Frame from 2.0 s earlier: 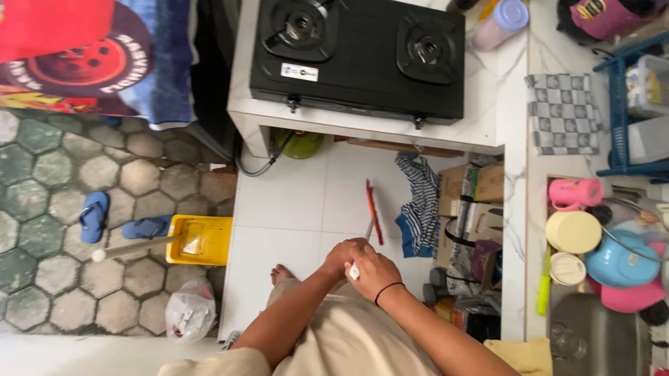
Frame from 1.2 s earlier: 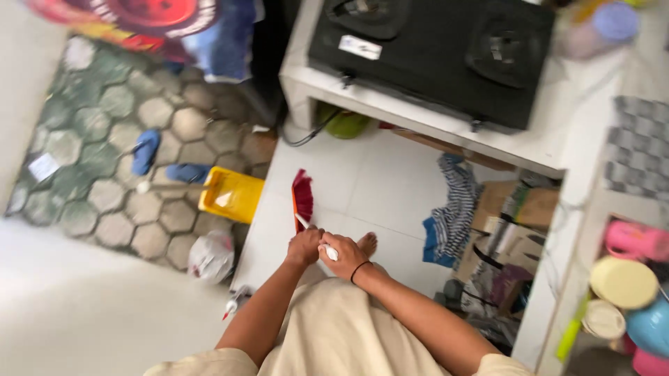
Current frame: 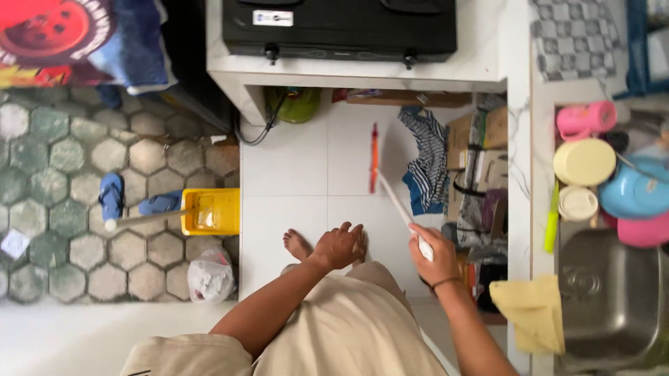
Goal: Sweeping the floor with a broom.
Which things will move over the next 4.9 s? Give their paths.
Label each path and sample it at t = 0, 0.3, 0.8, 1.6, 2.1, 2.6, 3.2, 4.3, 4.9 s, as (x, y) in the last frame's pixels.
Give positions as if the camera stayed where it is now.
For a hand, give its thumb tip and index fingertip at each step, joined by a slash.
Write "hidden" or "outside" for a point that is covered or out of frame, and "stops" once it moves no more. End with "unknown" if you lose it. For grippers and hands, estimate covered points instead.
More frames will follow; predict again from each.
red and orange broom with white handle: (391, 194) (386, 159) (299, 200) (264, 362) outside (276, 367) (245, 323) (240, 312) (183, 283)
left hand: (359, 253)/(359, 225) (342, 251)/(332, 238) (322, 311)/(309, 308) outside (328, 370)/(303, 358) (294, 313)/(295, 315) (263, 272)/(266, 270) (261, 263)/(265, 261) (227, 251)/(224, 251)
right hand: (412, 237)/(411, 224) (387, 189)/(386, 180) (297, 211)/(299, 207) (291, 345)/(286, 338) outside (276, 352)/(275, 344) (234, 298)/(237, 292) (231, 288)/(231, 286) (210, 298)/(206, 289)

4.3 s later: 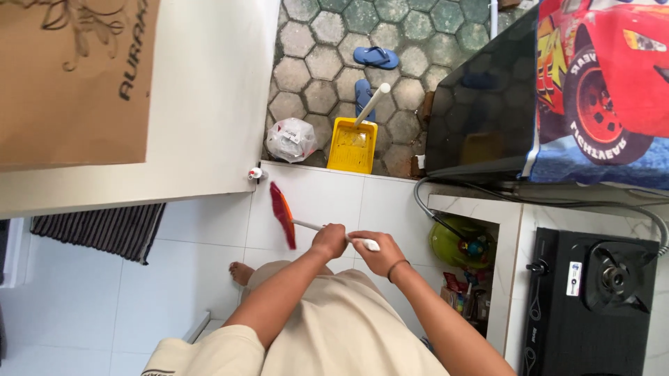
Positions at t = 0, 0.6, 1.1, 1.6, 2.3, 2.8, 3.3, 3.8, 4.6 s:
red and orange broom with white handle: (306, 225) (364, 197) (241, 267) (73, 370) outside outside outside outside outside
left hand: (342, 240)/(341, 241) (376, 227)/(373, 221) (292, 264)/(291, 259) (153, 319)/(151, 315) outside outside outside outside outside
right hand: (353, 242)/(349, 237) (372, 248)/(375, 240) (244, 307)/(258, 301) outside outside outside outside outside outside

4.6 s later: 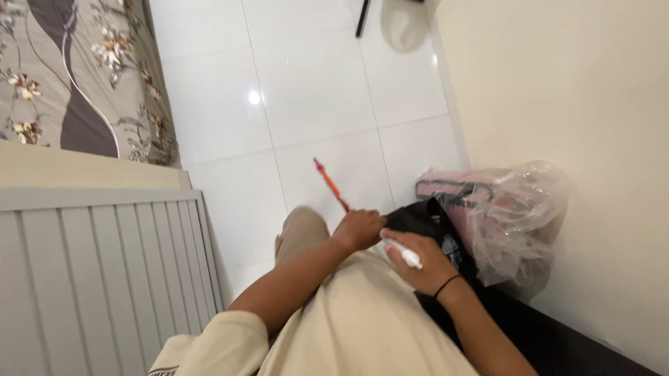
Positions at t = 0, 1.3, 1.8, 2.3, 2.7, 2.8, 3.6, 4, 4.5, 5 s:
red and orange broom with white handle: (345, 207) (365, 105) (312, 29) outside outside outside outside outside outside outside
left hand: (380, 232)/(377, 228) (394, 142)/(382, 129) (334, 70)/(332, 58) outside outside outside outside outside outside outside
right hand: (389, 251)/(385, 235) (372, 136)/(372, 126) (315, 72)/(316, 64) outside outside outside outside outside outside outside

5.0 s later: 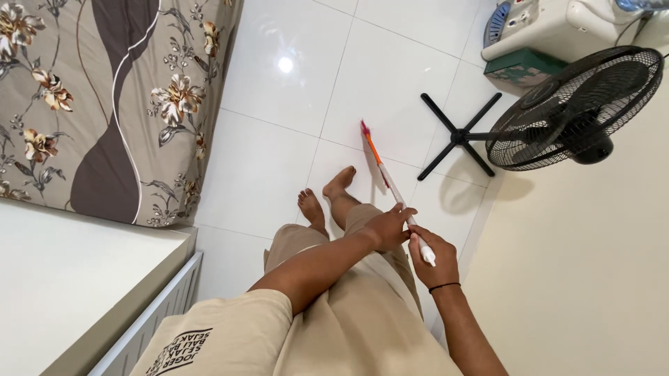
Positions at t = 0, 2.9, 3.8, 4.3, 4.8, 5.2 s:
red and orange broom with white handle: (392, 187) hidden hidden (470, 178) (487, 196) (476, 173)
left hand: (410, 234)/(414, 210) (335, 168)/(334, 168) (339, 171)/(335, 175) (341, 180)/(346, 185) (354, 228)/(364, 232) (339, 214)/(355, 214)

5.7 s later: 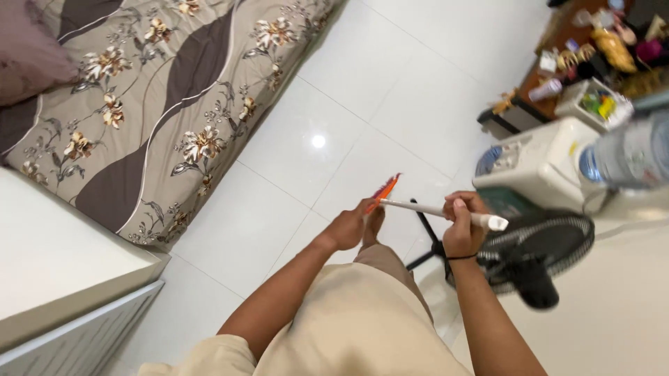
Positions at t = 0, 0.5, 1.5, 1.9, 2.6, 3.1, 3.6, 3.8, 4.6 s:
red and orange broom with white handle: (413, 207) (421, 92) (345, 132) (313, 177) (373, 150) (335, 238) (277, 321) (286, 317) (341, 279)
left hand: (363, 217)/(371, 202) (395, 134)/(391, 143) (375, 154)/(359, 161) (358, 161)/(360, 180) (397, 171)/(395, 191) (353, 264)/(351, 276) (320, 329)/(318, 336) (333, 327)/(335, 333) (390, 292)/(390, 298)
right hand: (460, 200)/(452, 201) (423, 91)/(435, 100) (361, 163)/(357, 162) (344, 186)/(333, 184) (391, 182)/(384, 175) (346, 266)/(346, 258) (315, 319)/(307, 314) (327, 313)/(316, 305) (380, 282)/(366, 269)

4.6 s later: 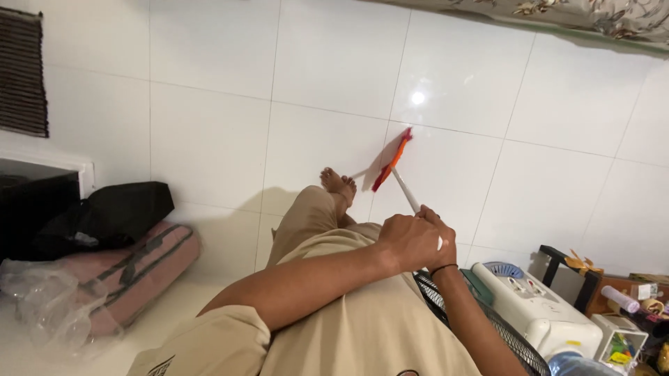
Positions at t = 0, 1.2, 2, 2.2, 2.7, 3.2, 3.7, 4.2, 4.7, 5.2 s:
red and orange broom with white handle: (403, 188) (363, 208) (317, 229) (317, 233) (379, 203) (375, 98) (418, 87) (402, 67) (320, 131) (361, 154)
left hand: (431, 245)/(420, 248) (376, 262)/(358, 261) (305, 274)/(297, 265) (307, 271)/(298, 274) (345, 227)/(339, 228) (363, 161)/(351, 149) (373, 150)/(354, 170) (232, 258)/(232, 276) (219, 190)/(229, 200) (166, 245)/(173, 258)
right hand: (417, 229)/(419, 209) (361, 245)/(364, 232) (306, 264)/(312, 245) (315, 258)/(329, 236) (357, 212)/(370, 207) (369, 133)/(366, 122) (414, 131)/(418, 132) (404, 110)/(410, 113) (347, 165)/(353, 168) (366, 205)/(376, 200)

